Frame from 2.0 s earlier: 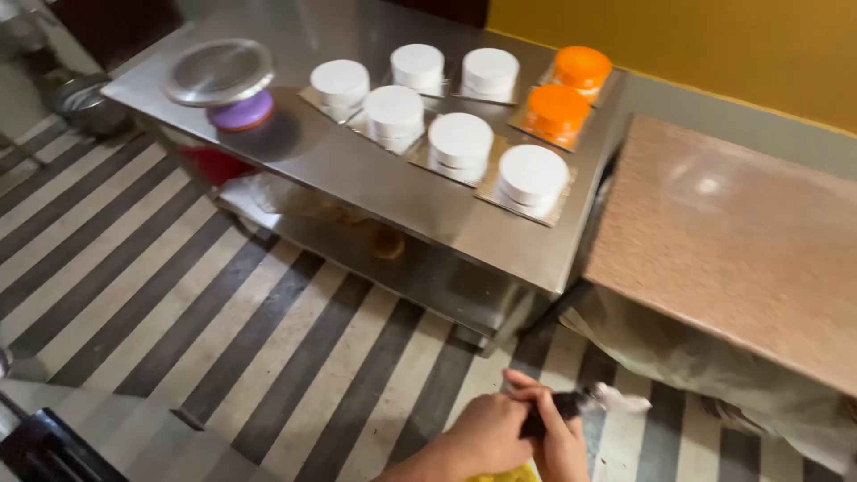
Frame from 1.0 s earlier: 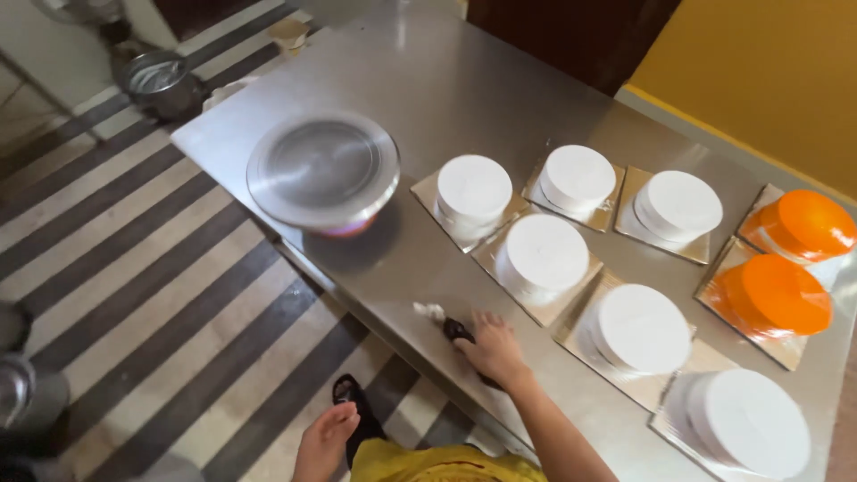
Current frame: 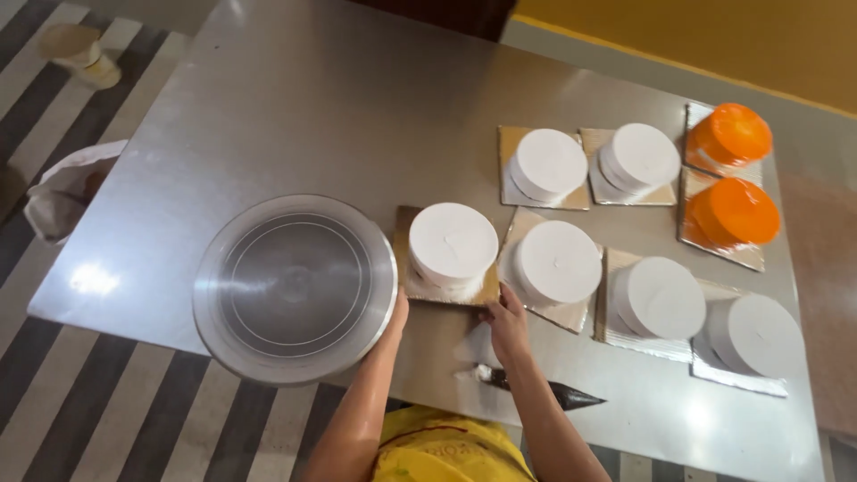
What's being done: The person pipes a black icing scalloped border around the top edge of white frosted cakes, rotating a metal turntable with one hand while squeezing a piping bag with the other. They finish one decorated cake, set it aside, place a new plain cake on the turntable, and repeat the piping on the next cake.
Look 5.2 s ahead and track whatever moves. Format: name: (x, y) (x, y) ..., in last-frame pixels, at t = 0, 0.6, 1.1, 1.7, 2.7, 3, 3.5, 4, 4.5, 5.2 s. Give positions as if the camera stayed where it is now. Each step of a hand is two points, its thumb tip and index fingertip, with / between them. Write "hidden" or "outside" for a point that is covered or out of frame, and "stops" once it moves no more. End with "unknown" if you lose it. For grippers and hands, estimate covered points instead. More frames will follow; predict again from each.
black icing piping bag: (552, 392) (552, 392) (552, 392) (552, 392) (552, 392) (560, 425) (571, 431) outside outside outside
white frosted cake on square board: (451, 249) (464, 230) (390, 246) (298, 307) (253, 305) (265, 311) stops
metal cake turntable: (296, 287) (296, 287) (296, 287) (296, 287) (282, 313) (285, 319) (277, 320) stops
left hand: (398, 280)/(387, 263) (418, 423)/(428, 418) (209, 204)/(224, 186) (202, 240)/(232, 229) (252, 378)/(219, 340) (254, 381)/(219, 341) (213, 396)/(179, 366) outside/(430, 449) outside outside/(525, 473)
right hand: (489, 300)/(489, 279) (515, 279)/(518, 255) (456, 328)/(468, 294) (382, 385)/(398, 351) (474, 401)/(485, 377) (496, 435)/(509, 390) (580, 429)/(572, 418) outside outside outside

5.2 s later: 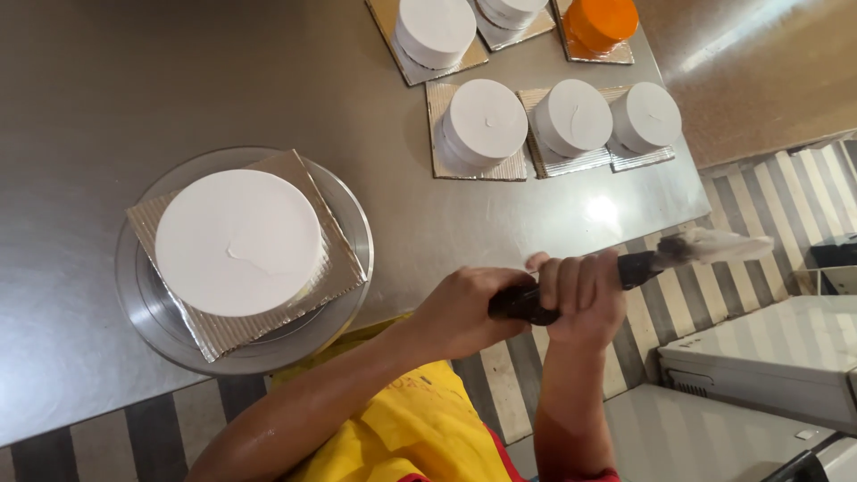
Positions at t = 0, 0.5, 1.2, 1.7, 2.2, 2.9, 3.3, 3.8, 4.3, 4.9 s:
black icing piping bag: (603, 278) (575, 272) (544, 235) (361, 224) (343, 230) (355, 225) (379, 220) (371, 219) (387, 209) (384, 210)
white frosted cake on square board: (241, 244) (241, 244) (280, 243) (278, 244) (274, 245) (282, 243) (279, 246) stops
metal cake turntable: (245, 261) (245, 261) (277, 259) (266, 264) (259, 263) (266, 261) (263, 262) stops
left hand: (525, 326)/(528, 292) (511, 312)/(512, 256) (250, 352)/(256, 340) (243, 347)/(239, 328) (243, 345)/(239, 322) (245, 342)/(240, 324) (213, 346)/(208, 314) (219, 349)/(222, 321) (204, 352)/(204, 320) (193, 353)/(194, 316)
right hand: (614, 263)/(585, 306) (613, 252)/(576, 276) (607, 173)/(570, 257) (317, 236)/(339, 285) (293, 246)/(327, 296) (304, 248)/(339, 294) (324, 239)/(357, 288) (314, 242)/(351, 287) (331, 230)/(361, 275) (328, 232)/(359, 276)

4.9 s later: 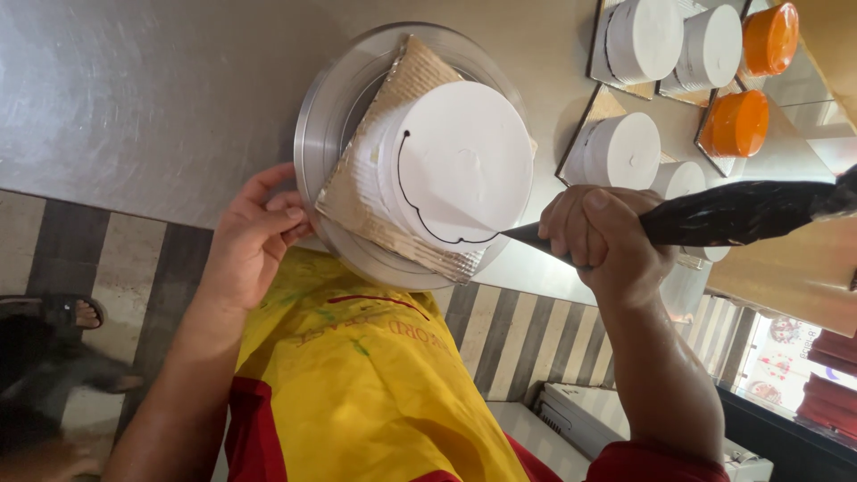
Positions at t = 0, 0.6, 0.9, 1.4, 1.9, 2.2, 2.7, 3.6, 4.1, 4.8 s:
black icing piping bag: (683, 221) (682, 220) (677, 222) (679, 214) (681, 207) (682, 215) (687, 215) (631, 316) (581, 353) (653, 359)
white frosted cake on square board: (454, 165) (452, 166) (451, 165) (452, 162) (451, 159) (451, 159) (452, 158) (440, 166) (482, 185) (482, 185)
metal cake turntable: (412, 158) (413, 158) (414, 157) (416, 157) (415, 158) (413, 158) (413, 159) (405, 167) (444, 187) (444, 187)
left hand: (292, 211)/(297, 170) (281, 204)/(287, 160) (304, 223)/(313, 182) (278, 208)/(284, 165) (277, 209)/(286, 170) (275, 209)/(284, 170) (276, 209)/(284, 171) (292, 222)/(281, 176) (499, 371)/(503, 348) (224, 312)/(221, 306)
right hand: (601, 203)/(604, 258) (603, 204)/(608, 258) (593, 207)/(601, 260) (598, 196)/(600, 250) (603, 187)/(604, 239) (604, 198)/(608, 247) (612, 199)/(614, 247) (700, 298)/(666, 347) (672, 329)/(638, 383) (745, 371)/(713, 382)

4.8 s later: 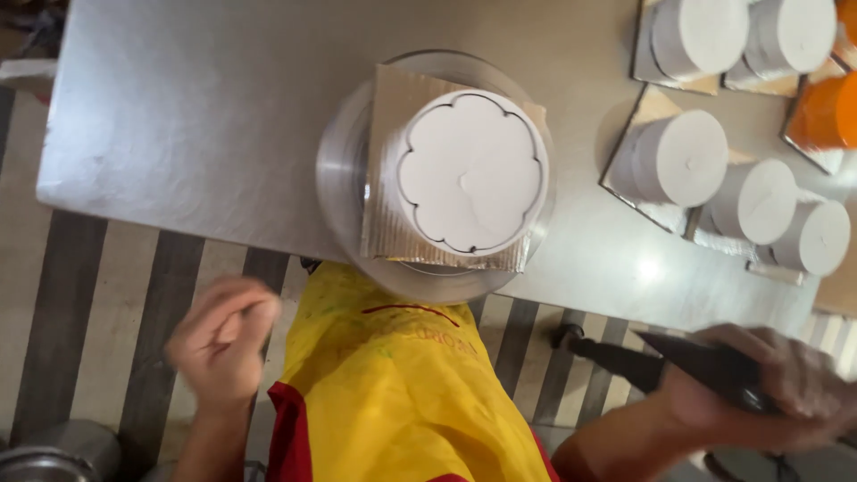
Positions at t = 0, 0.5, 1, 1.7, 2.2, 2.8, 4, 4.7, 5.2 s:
black icing piping bag: (730, 371) (632, 357) (605, 362) (657, 364) (771, 387) (608, 312) (629, 325) (636, 299) (655, 317)
white frosted cake on square board: (469, 173) (469, 173) (469, 173) (469, 173) (469, 173) (469, 173) (483, 177) (495, 180) (495, 181)
metal cake turntable: (435, 177) (435, 177) (435, 177) (435, 177) (435, 177) (435, 177) (450, 180) (460, 179) (461, 178)
left hand: (270, 300)/(267, 295) (507, 372)/(501, 355) (491, 357)/(487, 356) (340, 336)/(344, 332) (327, 372)/(346, 346) (347, 305)/(332, 281) (347, 279)/(349, 221) (343, 277)/(347, 217) (333, 275)/(340, 222)
right hand: outside/(810, 404) (769, 326)/(713, 398) (731, 327)/(677, 400) (764, 368)/(720, 406) (827, 420)/(775, 401) (694, 304)/(632, 348) (692, 316)/(641, 355) (666, 279)/(632, 315) (713, 306)/(658, 345)

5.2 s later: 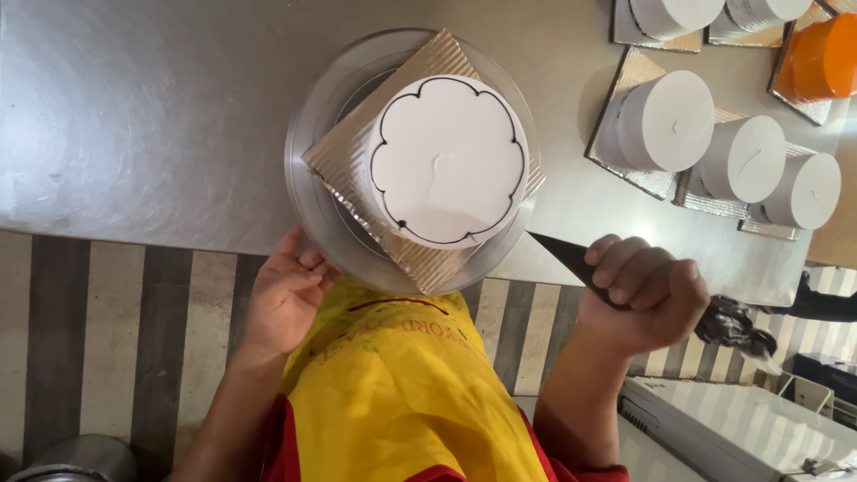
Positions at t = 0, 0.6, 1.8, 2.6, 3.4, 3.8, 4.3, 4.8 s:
black icing piping bag: (636, 287) (623, 267) (631, 274) (623, 266) (625, 267) (640, 280) (625, 267) (643, 276)
left hand: (310, 273)/(314, 219) (301, 263)/(307, 202) (289, 258)/(299, 197) (299, 258)/(310, 201) (296, 257)/(308, 203) (277, 248)/(291, 189) (294, 259)/(313, 206) (284, 254)/(298, 195)
right hand: (692, 270)/(641, 314) (653, 240)/(625, 284) (664, 249)/(632, 292) (649, 243)/(621, 284) (650, 244)/(619, 285) (673, 258)/(636, 300) (652, 243)/(620, 286) (679, 253)/(639, 296)

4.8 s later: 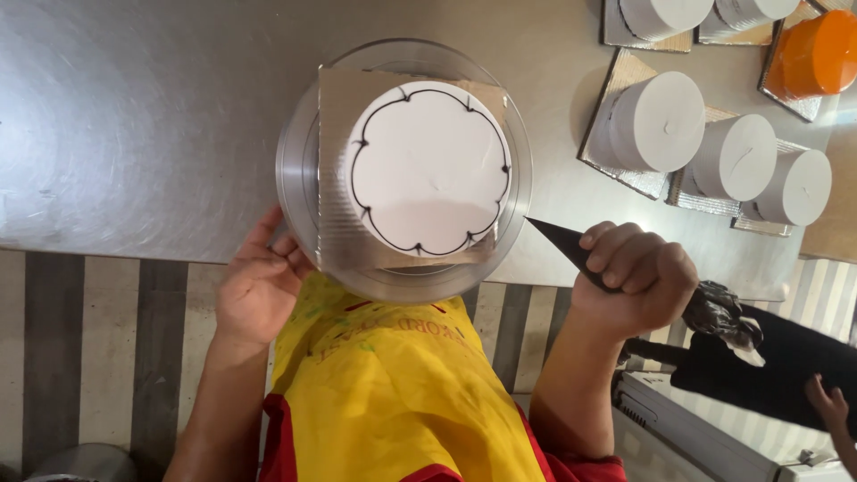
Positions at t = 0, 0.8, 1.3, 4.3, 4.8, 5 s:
black icing piping bag: (640, 276) (639, 290) (578, 294) hidden hidden hidden
white frosted cake on square board: (427, 170) (425, 167) (396, 159) hidden outside outside
metal cake turntable: (404, 170) (402, 172) (386, 173) hidden hidden hidden
left hand: (278, 260)/(292, 199) (281, 256)/(287, 195) (248, 264)/(252, 252) outside (584, 382)/(571, 388) (548, 352)/(540, 350)
right hand: (676, 252)/(637, 296) (669, 272)/(631, 301) (601, 271)/(566, 283) unknown

